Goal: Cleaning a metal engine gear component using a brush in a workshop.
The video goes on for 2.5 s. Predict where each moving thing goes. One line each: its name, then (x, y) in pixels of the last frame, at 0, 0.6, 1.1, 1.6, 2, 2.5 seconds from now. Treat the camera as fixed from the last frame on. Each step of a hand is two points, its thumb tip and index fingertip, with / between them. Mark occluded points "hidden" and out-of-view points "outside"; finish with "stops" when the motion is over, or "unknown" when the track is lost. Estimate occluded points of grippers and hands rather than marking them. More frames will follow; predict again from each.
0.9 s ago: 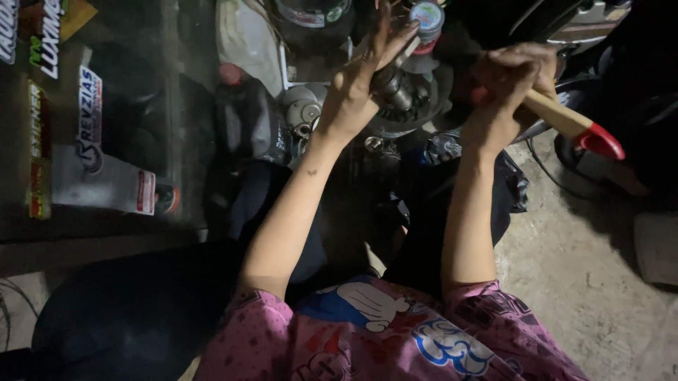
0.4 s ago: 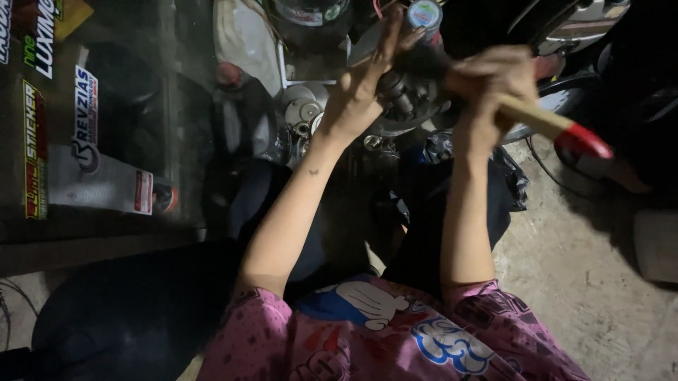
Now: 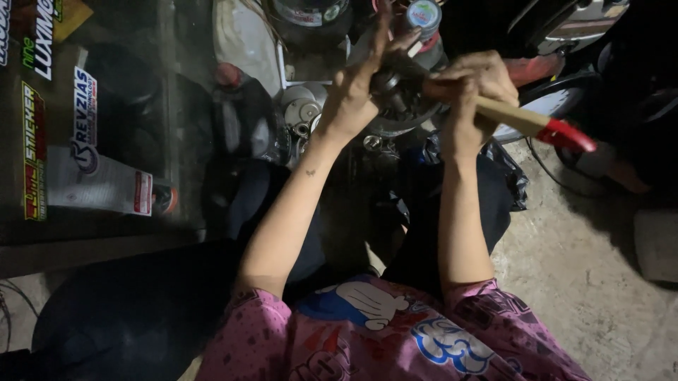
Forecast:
wooden paintbrush with red tip: (489, 108) (497, 106) (503, 100) (512, 88) (487, 88) (400, 111)
metal gear with shaft: (393, 68) (390, 70) (394, 70) (396, 70) (377, 47) (372, 50)
left hand: (394, 81)/(380, 28) (402, 81)/(384, 29) (402, 78)/(403, 34) (411, 74)/(405, 27) (402, 55)/(397, 25) (344, 30)/(360, 11)
right hand: (474, 76)/(452, 82) (476, 75)/(450, 76) (483, 68)/(458, 67) (502, 58)/(477, 55) (472, 59)/(452, 55) (374, 81)/(371, 83)

